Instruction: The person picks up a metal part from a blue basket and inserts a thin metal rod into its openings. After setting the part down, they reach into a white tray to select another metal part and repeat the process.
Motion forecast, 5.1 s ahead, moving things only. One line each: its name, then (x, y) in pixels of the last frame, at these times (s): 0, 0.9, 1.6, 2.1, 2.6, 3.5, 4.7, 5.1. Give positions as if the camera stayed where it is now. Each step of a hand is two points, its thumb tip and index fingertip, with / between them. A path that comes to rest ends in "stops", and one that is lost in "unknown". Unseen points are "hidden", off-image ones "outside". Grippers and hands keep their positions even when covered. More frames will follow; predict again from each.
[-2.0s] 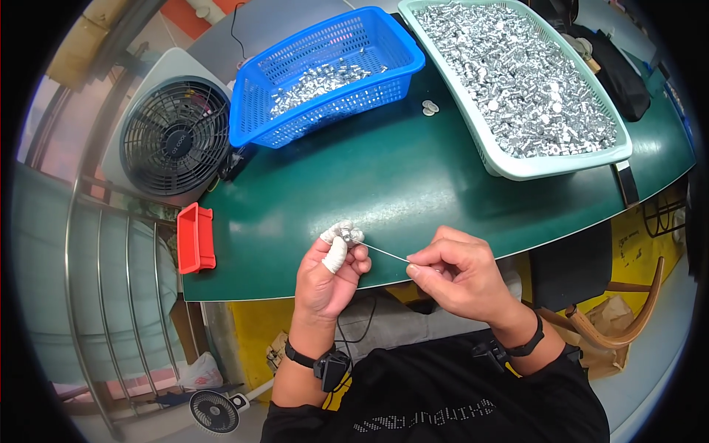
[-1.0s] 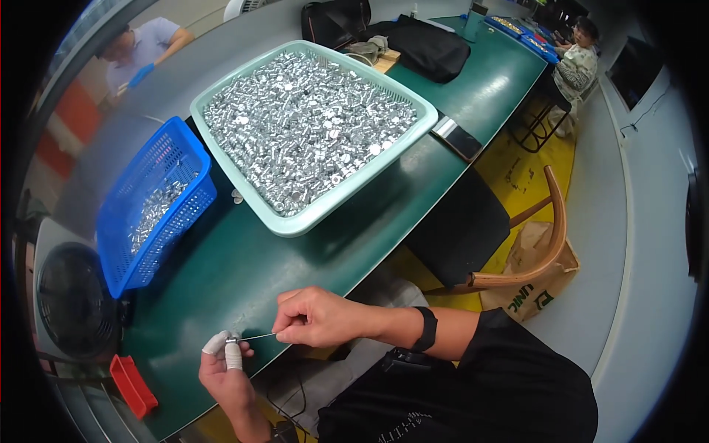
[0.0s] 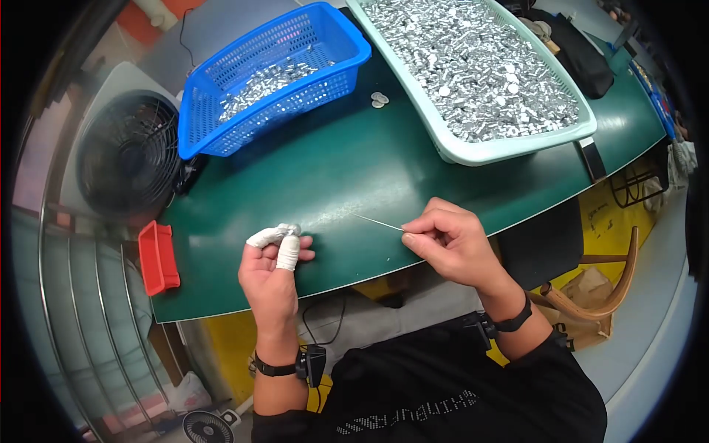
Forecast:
thin metal rod: (380, 223) (365, 225) (356, 250) (357, 254) (362, 256) (359, 260) (366, 255) (371, 255)
small silver metal part: (292, 231) (299, 230) (312, 240) (320, 245) (326, 251) (336, 257) (330, 250) (334, 250)
left hand: (289, 239)/(284, 228) (298, 246)/(294, 236) (300, 248)/(306, 228) (309, 253)/(314, 234) (315, 256)/(322, 238) (325, 259)/(333, 252) (343, 263)/(326, 240) (344, 260)/(330, 238)
right hand: (410, 242)/(406, 238) (393, 248)/(393, 241) (391, 269)/(388, 262) (389, 269)/(387, 264) (395, 269)/(392, 264) (385, 271)/(384, 265) (402, 272)/(400, 267) (403, 271)/(403, 266)

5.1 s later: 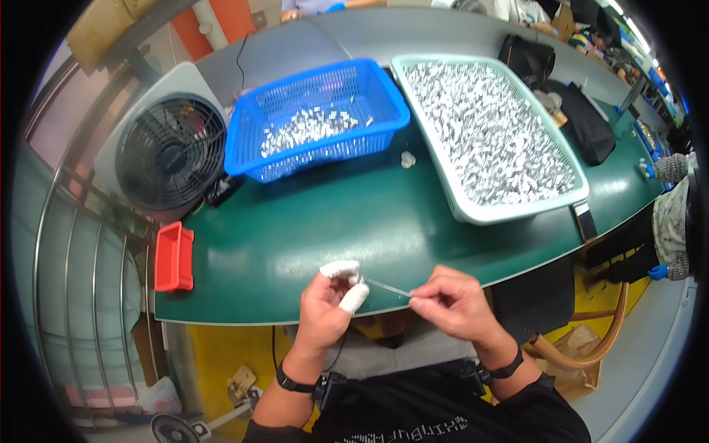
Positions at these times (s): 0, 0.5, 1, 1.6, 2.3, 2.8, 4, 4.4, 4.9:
thin metal rod: (389, 288) (382, 296) (390, 295) (397, 275) (396, 276) (384, 285) (379, 280) (394, 254) (391, 259)
small silver metal part: (357, 280) (364, 298) (370, 291) (350, 275) (338, 266) (348, 269) (334, 269) (294, 248) (319, 261)
left hand: (364, 291)/(355, 270) (363, 292)/(365, 294) (367, 300)/(365, 289) (354, 289)/(348, 266) (323, 272)/(339, 257) (334, 276)/(345, 260) (329, 276)/(329, 260) (293, 255)/(291, 241) (317, 269)/(317, 260)
right hand: (414, 305)/(415, 301) (401, 305)/(400, 300) (411, 304)/(410, 300) (422, 291)/(422, 288) (420, 294)/(420, 290) (408, 301)/(410, 297) (401, 293)/(399, 290) (415, 272)/(415, 270) (413, 277)/(414, 274)

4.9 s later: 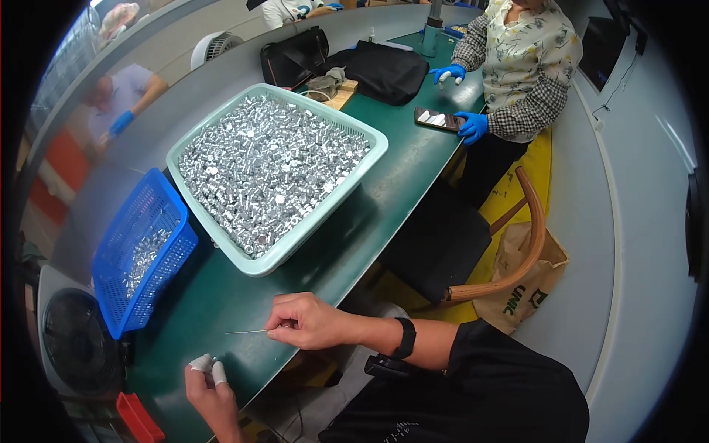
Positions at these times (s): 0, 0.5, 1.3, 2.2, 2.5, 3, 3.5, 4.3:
thin metal rod: (246, 332) (245, 329) (260, 324) (256, 320) (259, 338) (251, 336) (247, 341) (243, 337)
small silver metal part: (212, 361) (209, 360) (219, 358) (229, 352) (195, 343) hidden hidden hidden
left hand: (214, 368)/(210, 362) (211, 368)/(200, 352) (226, 365)/(209, 352) (240, 360)/(223, 351) (203, 349)/(188, 339) (125, 266)/(114, 261) (232, 194)/(234, 175) (167, 338)/(160, 324)
right hand: (273, 334)/(274, 331) (272, 332)/(273, 329) (280, 328)/(277, 324) (284, 324)/(280, 322) (283, 331)/(277, 330) (276, 338)/(273, 333) (277, 345)/(275, 338) (272, 344)/(269, 336)

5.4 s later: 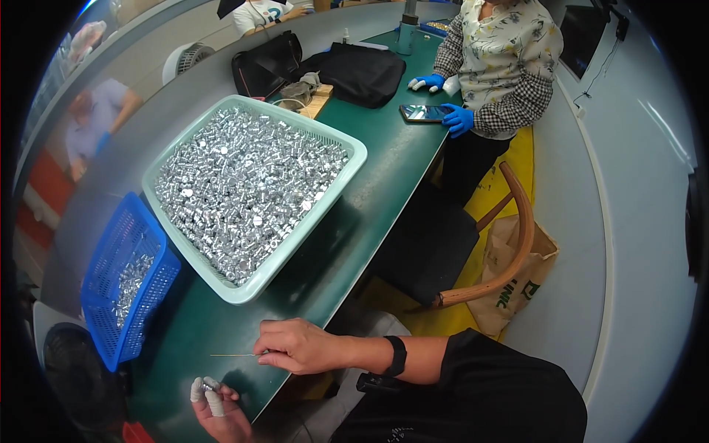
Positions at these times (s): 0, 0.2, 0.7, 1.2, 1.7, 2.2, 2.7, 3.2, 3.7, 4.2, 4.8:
thin metal rod: (234, 354) (233, 355) (230, 355) (243, 368) (248, 373) (252, 372) (254, 372) (260, 369) (264, 375) (253, 369) (251, 382)
small silver metal part: (208, 387) (210, 387) (213, 381) (216, 376) (227, 374) (229, 374) (233, 375) (248, 373) (253, 378) (206, 382) (220, 382)
left hand: (207, 395)/(198, 380) (210, 395)/(200, 381) (212, 387)/(203, 373) (219, 385)/(214, 370) (228, 384)/(219, 370) (230, 384)/(222, 370) (233, 383)/(227, 368) (242, 378)/(247, 381) (249, 381)/(250, 373) (204, 388)/(202, 377) (212, 385)/(226, 378)
right hand: (265, 364)/(264, 355) (265, 363)/(264, 355) (263, 360)/(259, 352) (274, 369)/(270, 367) (276, 374)/(273, 372) (279, 372)/(276, 370) (280, 372)/(278, 370) (278, 366)/(276, 367) (285, 380)/(281, 374) (285, 372)/(282, 369) (275, 386)/(274, 382)

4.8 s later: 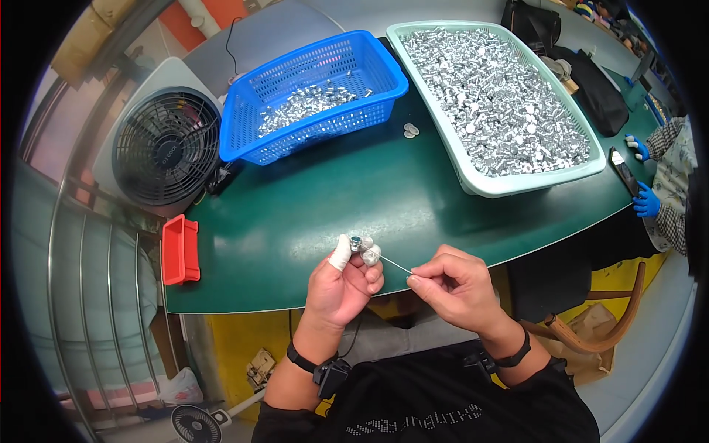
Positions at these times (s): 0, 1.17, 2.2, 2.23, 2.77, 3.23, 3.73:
small silver metal part: (356, 243) (365, 245) (359, 250) (358, 253) (364, 250) (374, 252) (374, 245)
left hand: (340, 239)/(368, 243) (350, 244)/(375, 249) (352, 245)/(358, 243) (353, 247)/(359, 245) (351, 232)/(354, 249) (367, 244)/(367, 255) (367, 240)/(370, 238)

